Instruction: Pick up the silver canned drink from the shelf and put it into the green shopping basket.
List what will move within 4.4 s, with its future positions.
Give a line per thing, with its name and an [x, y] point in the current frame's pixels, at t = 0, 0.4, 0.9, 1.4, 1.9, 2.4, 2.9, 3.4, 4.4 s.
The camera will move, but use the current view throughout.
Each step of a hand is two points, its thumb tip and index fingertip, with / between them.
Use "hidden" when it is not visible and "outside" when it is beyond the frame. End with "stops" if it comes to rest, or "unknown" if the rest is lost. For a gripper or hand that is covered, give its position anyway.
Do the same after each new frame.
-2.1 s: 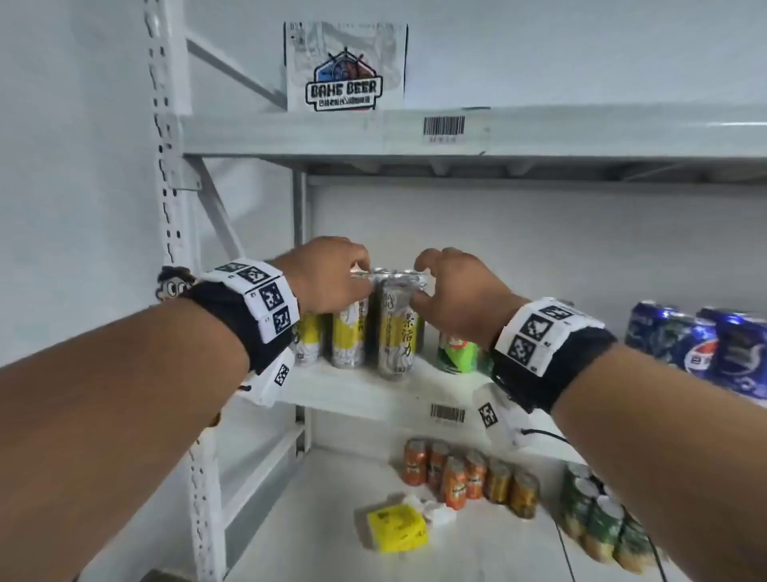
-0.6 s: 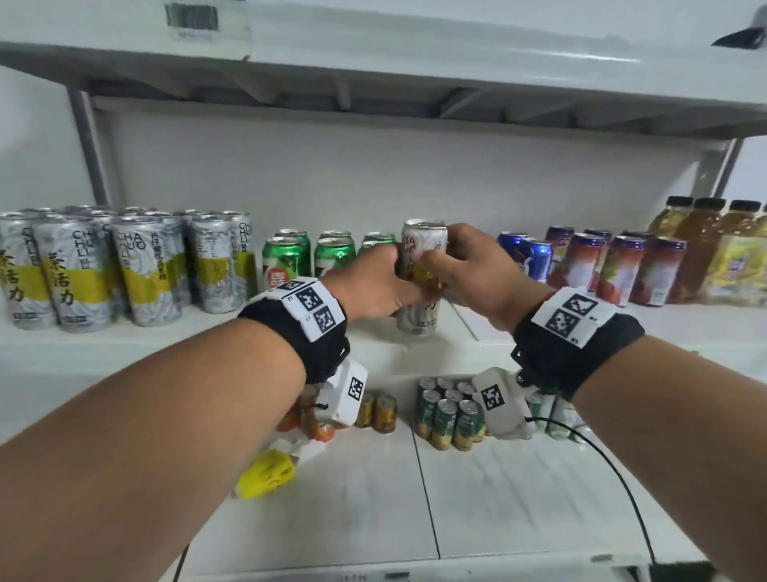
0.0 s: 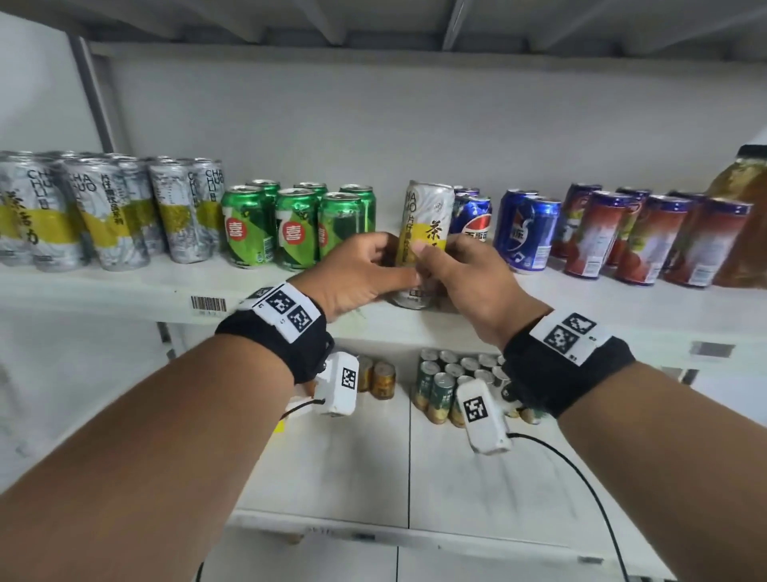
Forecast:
silver and yellow drink can: [423, 244] [435, 239] [485, 225] [474, 235] [467, 240] [451, 246] [449, 238] [466, 242] [595, 240]
left hand: [420, 280]/[418, 257] [425, 260]/[420, 262] [479, 280]/[469, 242] [469, 278]/[468, 238] [459, 251]/[448, 233] [438, 232]/[439, 253] [441, 246]/[439, 245] [465, 271]/[455, 231] [525, 214]/[515, 210]
right hand: [415, 242]/[418, 252] [433, 228]/[424, 247] [460, 246]/[466, 222] [471, 245]/[462, 220] [476, 236]/[462, 225] [453, 280]/[446, 254] [454, 271]/[449, 248] [469, 234]/[460, 242] [549, 198]/[556, 174]

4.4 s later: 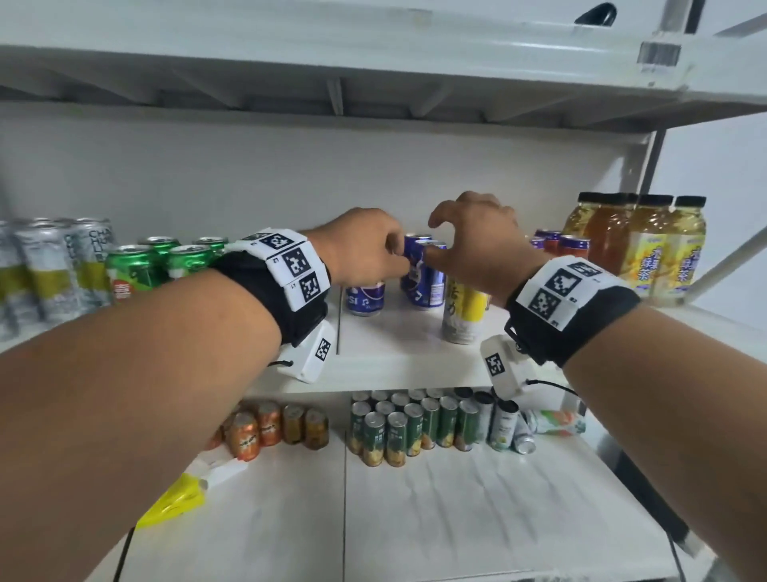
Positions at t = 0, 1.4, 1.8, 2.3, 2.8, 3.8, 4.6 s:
silver and yellow drink can: hidden outside [46, 281] [260, 287] [334, 294] [328, 287] [328, 285]
left hand: [406, 263]/[399, 260] outside [0, 287]/[14, 262] [261, 299]/[266, 285] [337, 316]/[338, 290] [331, 310]/[329, 302] [328, 309]/[326, 302]
right hand: [424, 249]/[430, 227] outside outside [227, 230]/[265, 216] [319, 276]/[328, 294] [321, 288]/[332, 308] [321, 350]/[316, 313]

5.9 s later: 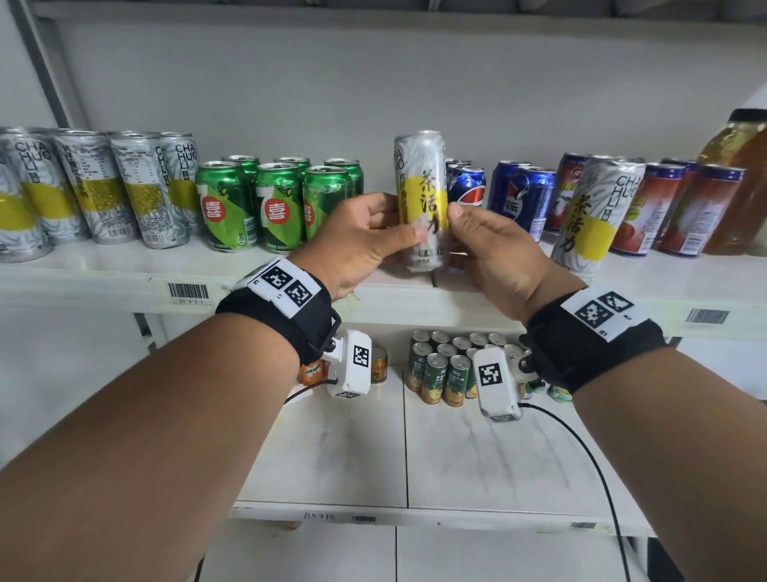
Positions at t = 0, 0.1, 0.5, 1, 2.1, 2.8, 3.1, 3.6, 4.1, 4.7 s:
silver and yellow drink can: [598, 220] [598, 220] [598, 220] [598, 220] [598, 220] [598, 220] [613, 221] [642, 230] outside outside
silver and yellow drink can: [422, 200] [424, 204] [417, 216] [427, 210] [441, 207] [546, 176] [574, 182] [579, 200] [678, 318] outside
left hand: [423, 236]/[413, 221] [420, 249]/[411, 216] [422, 261]/[418, 210] [433, 260]/[426, 210] [434, 257]/[419, 216] [522, 203]/[507, 157] [550, 191]/[527, 157] [581, 197]/[581, 159] [719, 314]/[743, 261] outside
right hand: [449, 214]/[429, 225] [441, 214]/[427, 220] [423, 237]/[426, 214] [435, 218]/[432, 219] [425, 222]/[422, 203] [540, 110]/[563, 105] [583, 197]/[582, 151] [614, 209]/[643, 172] [749, 329]/outside outside

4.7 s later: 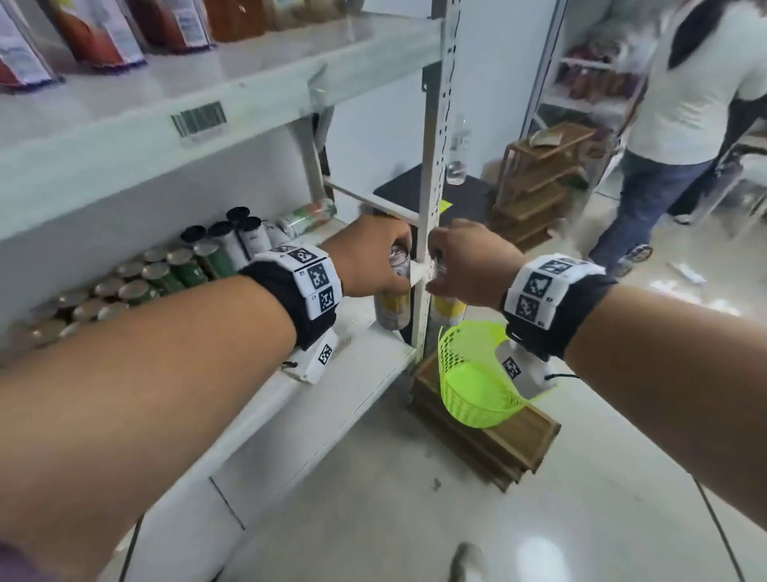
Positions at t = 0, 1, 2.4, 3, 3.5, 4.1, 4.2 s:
silver and yellow drink can: [449, 294] hidden [528, 314] hidden hidden hidden hidden
silver and yellow drink can: [393, 292] [472, 327] [515, 318] hidden hidden hidden hidden
left hand: [407, 287]/[407, 257] [473, 343]/[466, 331] [434, 295]/[411, 284] unknown
right hand: [428, 286]/[438, 260] [485, 336]/[480, 326] [441, 279]/[425, 274] outside unknown

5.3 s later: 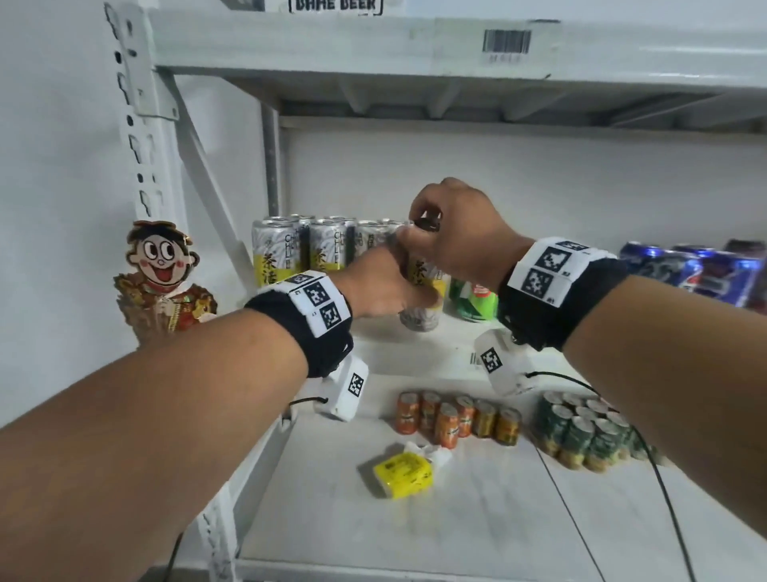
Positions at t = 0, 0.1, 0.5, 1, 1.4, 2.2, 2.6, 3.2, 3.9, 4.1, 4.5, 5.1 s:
silver and yellow drink can: [423, 278] [442, 282] [451, 285] [448, 286] [448, 282] [446, 281] [442, 285] [447, 287] [456, 276] [462, 285] [462, 296] [477, 281]
left hand: [435, 302]/[433, 280] [458, 304]/[447, 287] [472, 312]/[456, 294] [457, 303]/[445, 303] [458, 313]/[444, 294] [456, 318]/[447, 281] [458, 315]/[441, 280] [449, 319]/[439, 291] [479, 322]/[469, 287] [485, 315]/[482, 281] [486, 330]/[469, 290] [493, 314]/[471, 277]
right hand: [398, 229]/[413, 223] [426, 224]/[442, 223] [449, 264]/[450, 272] [456, 275]/[439, 294] [457, 277]/[445, 294] [461, 279]/[445, 285] [449, 289]/[445, 281] [443, 287]/[437, 287] [473, 290]/[468, 264] [485, 301]/[477, 268] [483, 321]/[481, 285] [498, 286]/[480, 270]

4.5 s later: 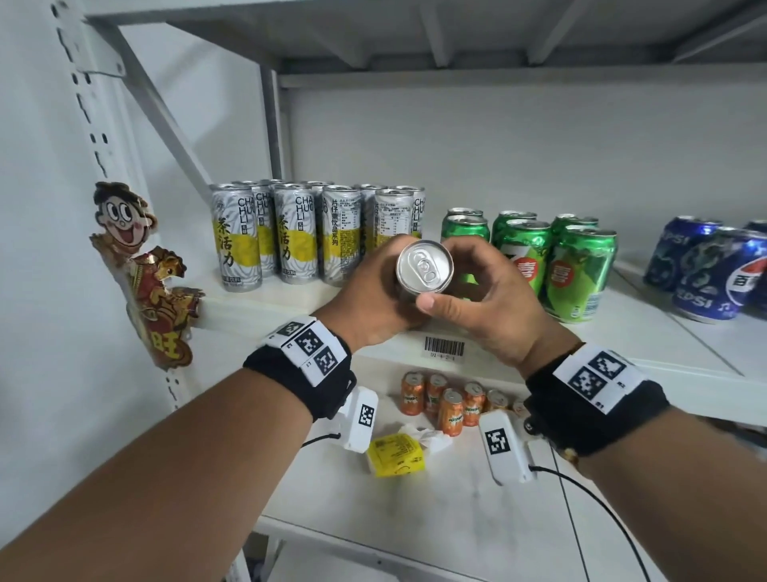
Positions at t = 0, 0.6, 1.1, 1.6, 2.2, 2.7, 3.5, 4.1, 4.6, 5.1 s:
silver and yellow drink can: [422, 272] [439, 255] [431, 251] [429, 256] [427, 265] [422, 273] [612, 264] outside outside hidden
left hand: [443, 313]/[431, 266] [447, 294]/[436, 250] [448, 296]/[441, 260] [445, 299]/[436, 251] [440, 301]/[433, 258] [440, 304]/[444, 273] [616, 271]/[597, 258] [748, 278]/[722, 270] [440, 215]/[430, 210] [225, 200]/[221, 180]
right hand: [421, 301]/[437, 260] [437, 261]/[440, 242] [438, 261]/[436, 242] [426, 276]/[441, 251] [424, 279]/[438, 252] [428, 258]/[434, 260] [572, 199]/[590, 184] outside [458, 213]/[460, 192] [231, 219]/[241, 206]

